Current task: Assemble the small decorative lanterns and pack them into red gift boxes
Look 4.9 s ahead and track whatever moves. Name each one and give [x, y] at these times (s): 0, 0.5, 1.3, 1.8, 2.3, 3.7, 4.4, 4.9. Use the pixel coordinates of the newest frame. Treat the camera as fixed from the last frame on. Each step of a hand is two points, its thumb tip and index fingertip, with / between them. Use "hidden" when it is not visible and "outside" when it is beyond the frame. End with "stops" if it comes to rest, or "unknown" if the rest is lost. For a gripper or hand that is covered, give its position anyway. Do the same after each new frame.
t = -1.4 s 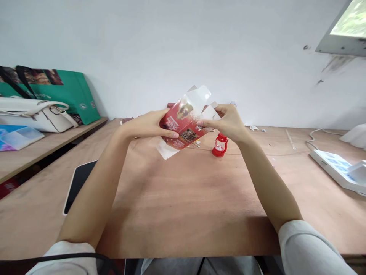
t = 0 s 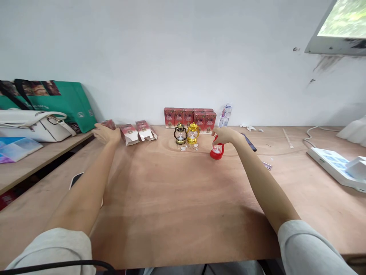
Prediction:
red gift box with open white flaps: [109, 125] [104, 131] [114, 134] stops
small red lantern: [217, 149] [217, 150] [199, 135] [195, 152] [192, 154] [186, 151] [188, 154] [191, 157]
left hand: [123, 126]/[105, 126] [117, 138]/[104, 140] [183, 134]/[176, 130] [187, 148]/[193, 149] [194, 157]/[188, 149] [181, 147]/[177, 149] [179, 147]/[178, 151] [183, 147]/[182, 154]
right hand: [214, 146]/[212, 137] [215, 147]/[213, 139] [204, 128]/[203, 125] [202, 147]/[200, 147] [195, 155]/[198, 149] [200, 149]/[200, 151] [206, 144]/[209, 152] [205, 147]/[207, 152]

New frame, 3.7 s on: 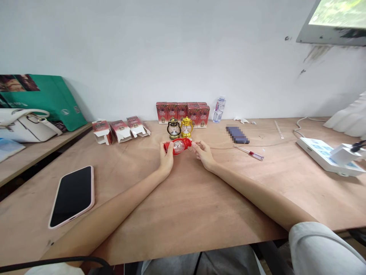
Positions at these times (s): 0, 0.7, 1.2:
small red lantern: [178, 146] [179, 149] [183, 151]
right hand: [192, 143]/[194, 146] [199, 138]/[202, 146] [198, 141]/[201, 146]

